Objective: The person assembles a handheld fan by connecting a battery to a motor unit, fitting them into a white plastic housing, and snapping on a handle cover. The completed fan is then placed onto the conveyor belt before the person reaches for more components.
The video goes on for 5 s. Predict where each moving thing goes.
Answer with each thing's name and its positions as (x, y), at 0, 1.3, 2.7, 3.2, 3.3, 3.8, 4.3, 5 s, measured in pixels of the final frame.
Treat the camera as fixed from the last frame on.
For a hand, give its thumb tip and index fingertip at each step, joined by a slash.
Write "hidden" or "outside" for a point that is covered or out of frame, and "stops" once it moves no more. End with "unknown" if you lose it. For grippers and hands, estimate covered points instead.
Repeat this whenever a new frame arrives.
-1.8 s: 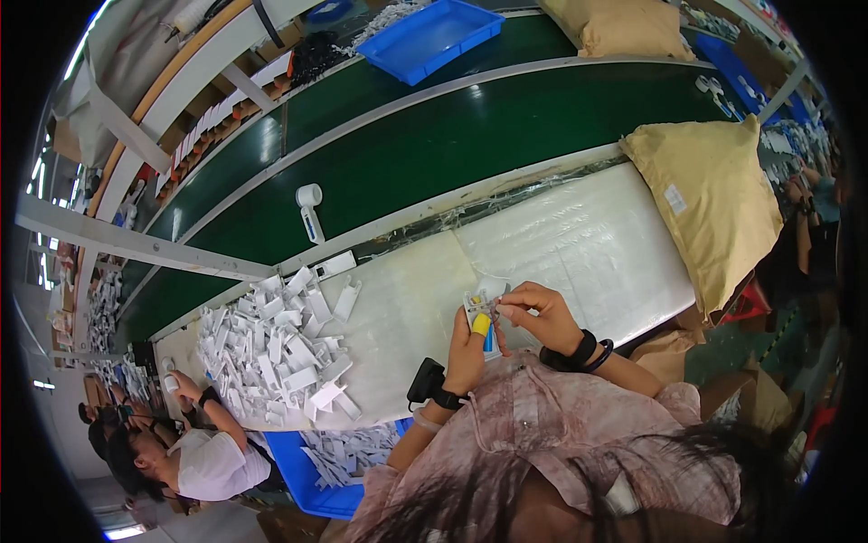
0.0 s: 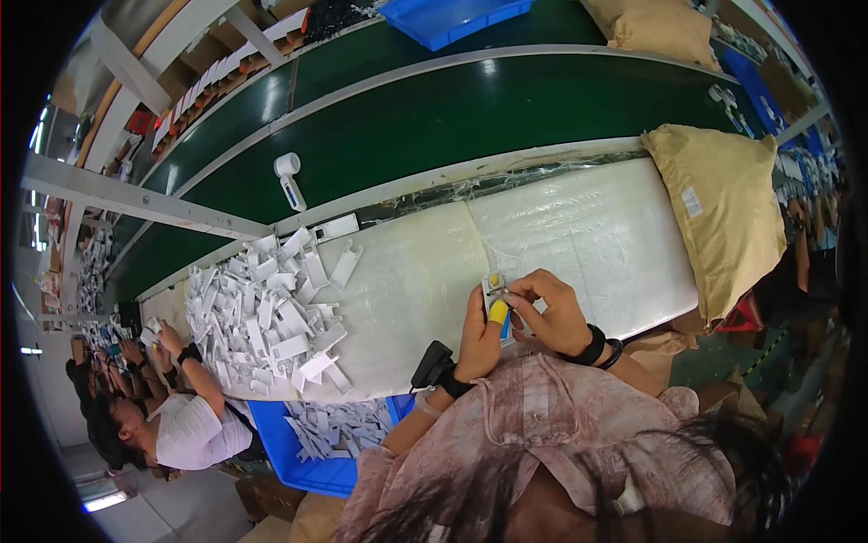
left hand: (501, 311)/(496, 279) (494, 307)/(473, 269) (485, 302)/(486, 283) (482, 301)/(484, 278) (483, 302)/(483, 278) (481, 301)/(491, 284) (485, 300)/(502, 289) (507, 316)/(506, 301)
right hand: (516, 300)/(513, 290) (509, 303)/(508, 316) (515, 304)/(503, 293) (516, 308)/(508, 299) (519, 310)/(507, 300) (520, 301)/(509, 296) (516, 296)/(513, 301) (517, 300)/(515, 311)

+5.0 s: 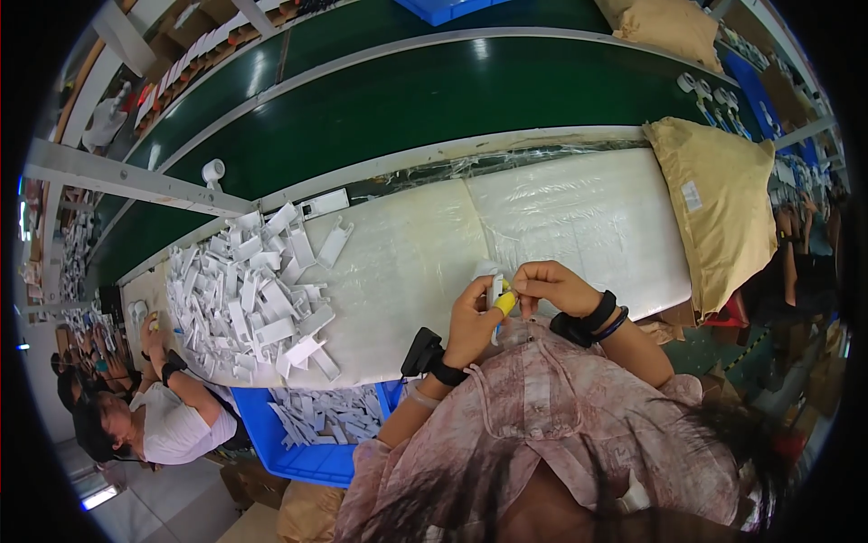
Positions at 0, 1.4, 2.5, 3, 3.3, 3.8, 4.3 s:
left hand: (507, 300)/(505, 284) (490, 295)/(499, 287) (493, 285)/(498, 282) (496, 286)/(498, 283) (500, 289)/(501, 287) (498, 300)/(498, 286) (496, 291)/(497, 282)
right hand: (518, 283)/(516, 295) (510, 301)/(502, 289) (515, 292)/(513, 290) stops

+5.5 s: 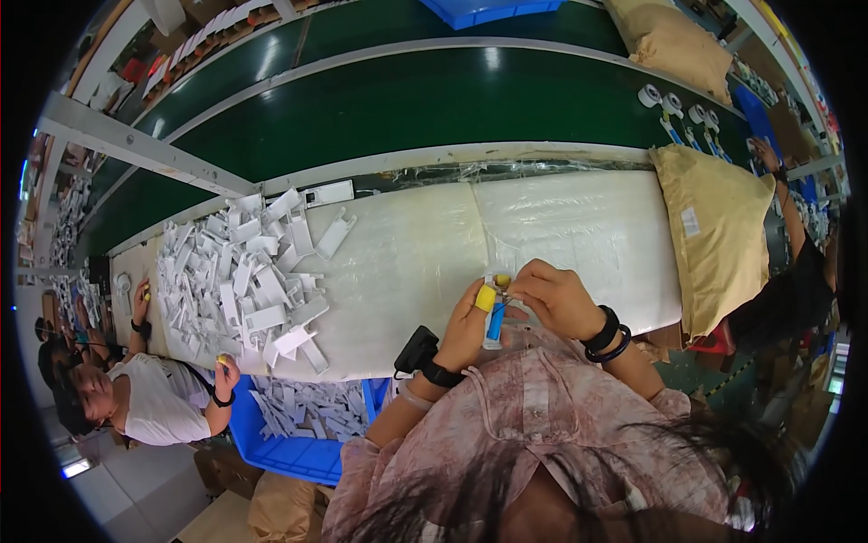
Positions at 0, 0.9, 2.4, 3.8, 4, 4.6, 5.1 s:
white handheld fan with blue battery: (496, 305) (503, 314) (510, 304) (265, 328) (246, 328) (263, 330) (281, 331)
white handheld fan with blue battery: (662, 113) (662, 113) (662, 113) (662, 113) (662, 113) (614, 99) (613, 95)
left hand: (489, 290)/(501, 276) (499, 301)/(512, 290) (513, 303)/(526, 285) (234, 319)/(251, 302) (229, 328)/(233, 312) (266, 289)/(270, 280) (463, 195)/(472, 192)
right hand: (520, 297)/(514, 290) (527, 304)/(523, 301) (529, 260)/(507, 269) (517, 258)/(504, 259) (570, 213)/(559, 212) (603, 138)/(619, 124) (575, 146)/(589, 134)

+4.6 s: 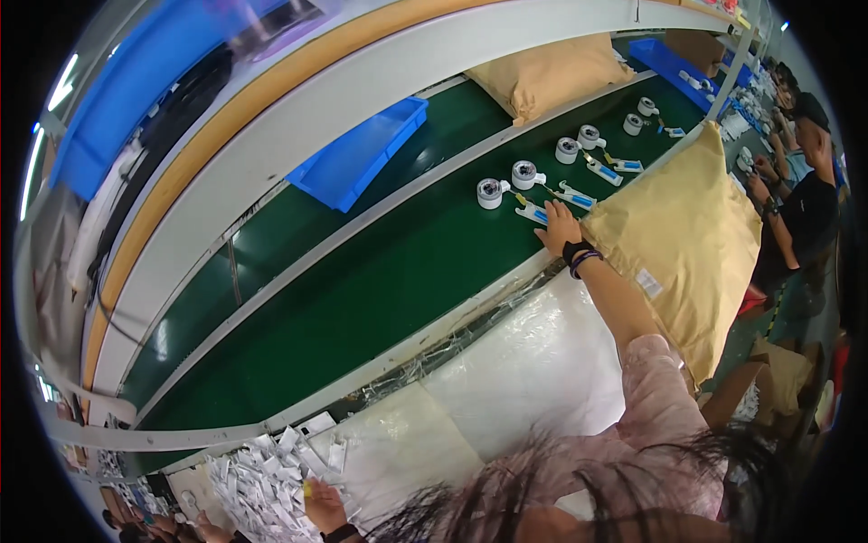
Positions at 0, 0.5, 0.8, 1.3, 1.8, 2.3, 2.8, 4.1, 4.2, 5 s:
white handheld fan with blue battery: (517, 202) (490, 243) (469, 335) (371, 536) outside outside outside (340, 530) (340, 529) (376, 496)
left hand: (306, 490)/(308, 482) (418, 387)/(427, 376) (480, 348)/(488, 339) (436, 459)/(449, 440) (430, 465)/(431, 450) (437, 466)/(432, 449) (447, 473)/(441, 449) (454, 469)/(454, 448) (454, 469)/(454, 448) (430, 438)/(446, 433)
right hand: (540, 229)/(547, 203) (504, 278)/(515, 250) (497, 370)/(501, 341) (470, 460)/(459, 458) (468, 456)/(467, 458) (476, 445)/(466, 452) (466, 465)/(458, 467) (468, 462)/(459, 460) (468, 462)/(459, 460) (466, 437)/(462, 429)

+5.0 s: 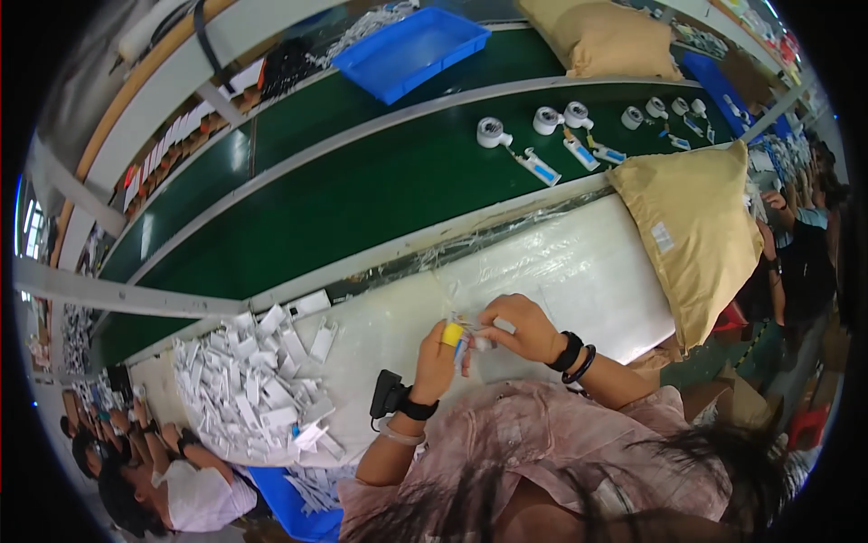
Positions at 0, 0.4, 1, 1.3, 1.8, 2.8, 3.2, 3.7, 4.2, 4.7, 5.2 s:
white handheld fan with blue battery: (467, 339) (383, 215) (366, 219) stops
white handheld fan with blue battery: (515, 151) (521, 153) (488, 197) (479, 255) (477, 298) (496, 315) (507, 325) (507, 321) (521, 325) (539, 330) (577, 362)
left hand: (450, 327)/(464, 325) (356, 221)/(371, 222) (467, 253)/(472, 249) (477, 271)/(484, 265) (470, 301)/(481, 295) (500, 335)/(494, 308) (508, 343)/(506, 318) (505, 344)/(505, 321) (498, 348)/(495, 328) (499, 338)/(501, 324) (497, 369)/(504, 358)
right hand: (489, 329)/(489, 318) (539, 194)/(550, 170) (500, 252)/(512, 220) (495, 285)/(497, 273) (516, 311)/(517, 309) (578, 345)/(576, 342) (513, 325)/(513, 320) (574, 328)/(580, 328) (673, 384)/(676, 384) (624, 366)/(624, 362) (517, 358)/(511, 353)

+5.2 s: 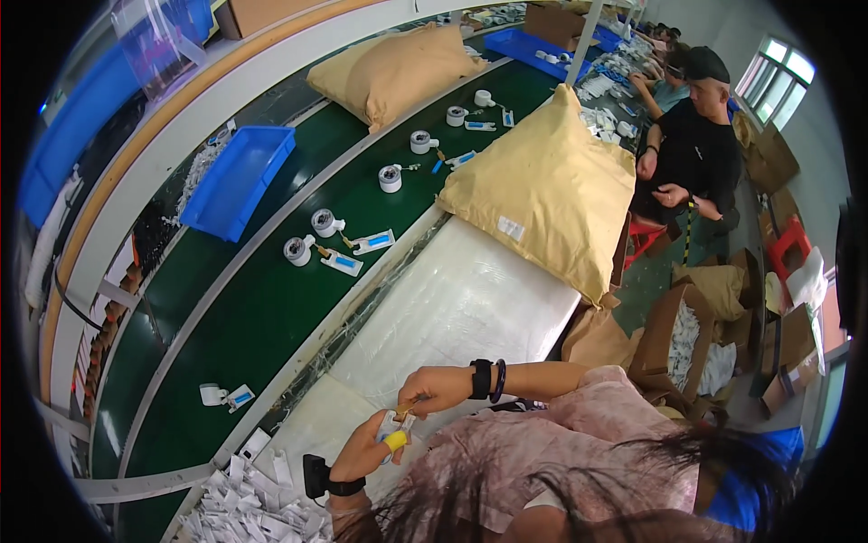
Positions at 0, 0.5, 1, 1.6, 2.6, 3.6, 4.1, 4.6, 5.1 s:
white handheld fan with blue battery: (396, 426) (378, 418) (360, 408) (359, 408) (362, 409) (250, 383) (194, 376) stops
white handheld fan with blue battery: (321, 254) (321, 254) (321, 254) (321, 254) (321, 254) (321, 254) (253, 322) (261, 392) (283, 428)
left hand: (401, 435)/(404, 423) (384, 431)/(377, 406) (367, 405)/(370, 390) (384, 421)/(375, 392) (389, 414)/(383, 402) (245, 379)/(246, 373) (282, 356)/(277, 348) (300, 391)/(303, 383) (310, 420)/(304, 407)
right hand: (414, 418)/(409, 415) (417, 429)/(412, 429) (394, 391)/(384, 385) (392, 403)/(384, 400) (390, 406)/(383, 402) (335, 335)/(328, 326) (301, 342)/(308, 322) (313, 382)/(301, 378) (349, 413)/(344, 413)

